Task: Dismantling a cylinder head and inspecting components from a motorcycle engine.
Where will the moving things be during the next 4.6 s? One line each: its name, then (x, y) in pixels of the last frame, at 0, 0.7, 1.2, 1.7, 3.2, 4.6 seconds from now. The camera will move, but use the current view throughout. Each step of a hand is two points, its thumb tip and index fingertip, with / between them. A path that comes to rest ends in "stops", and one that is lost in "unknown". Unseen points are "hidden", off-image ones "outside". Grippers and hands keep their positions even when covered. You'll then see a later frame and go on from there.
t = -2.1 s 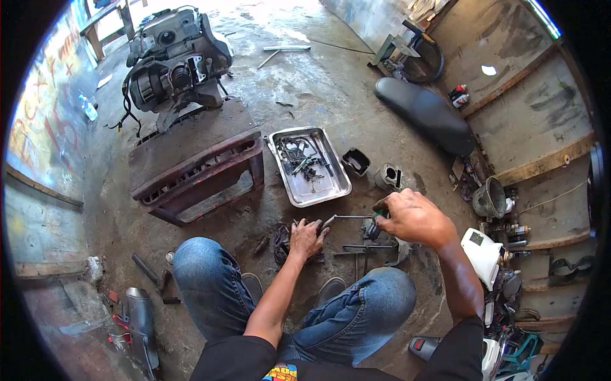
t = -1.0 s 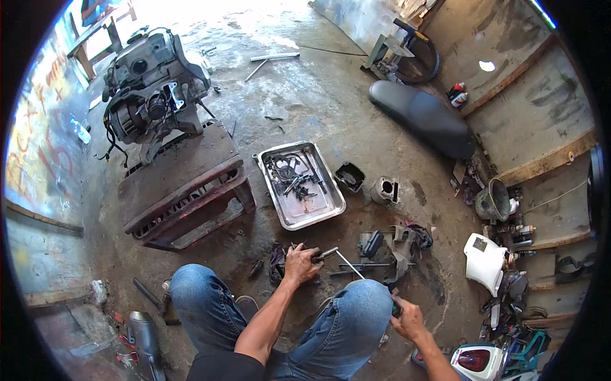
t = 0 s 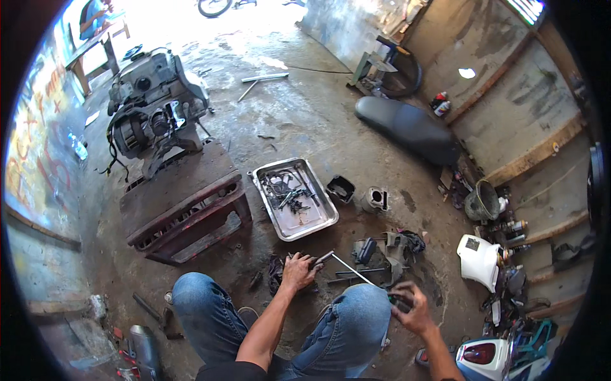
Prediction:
long green-handled screwdriver: (369, 282) (368, 275) (361, 272) (351, 283) stops
right hand: (389, 308)/(390, 291) (345, 284)/(349, 270) (361, 320)/(369, 310) (361, 316)/(368, 306) (361, 325)/(368, 314) (319, 259)/(325, 264)

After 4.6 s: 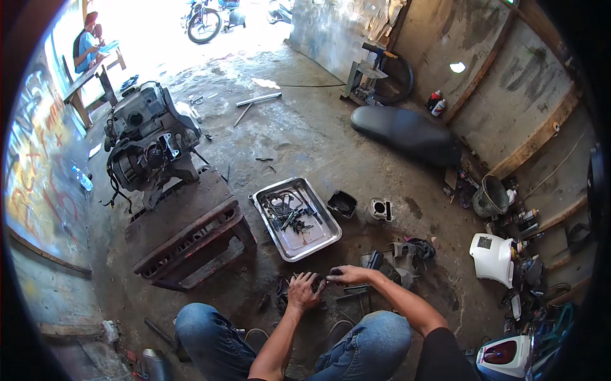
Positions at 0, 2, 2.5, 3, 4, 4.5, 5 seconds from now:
Y-shaped socket wrench: (330, 277) (329, 279) (328, 282) (347, 264) (322, 283) stops
left hand: (326, 283)/(319, 276) (323, 281)/(313, 268) (321, 281)/(312, 270) (321, 280)/(313, 268) (313, 277)/(308, 270) (312, 279)/(308, 273) unknown
right hand: (330, 276)/(336, 281) (323, 280)/(324, 280) (321, 285)/(323, 281) (346, 272)/(341, 267) (317, 282)/(322, 285) (314, 286)/(315, 284) (314, 287)/(315, 283)

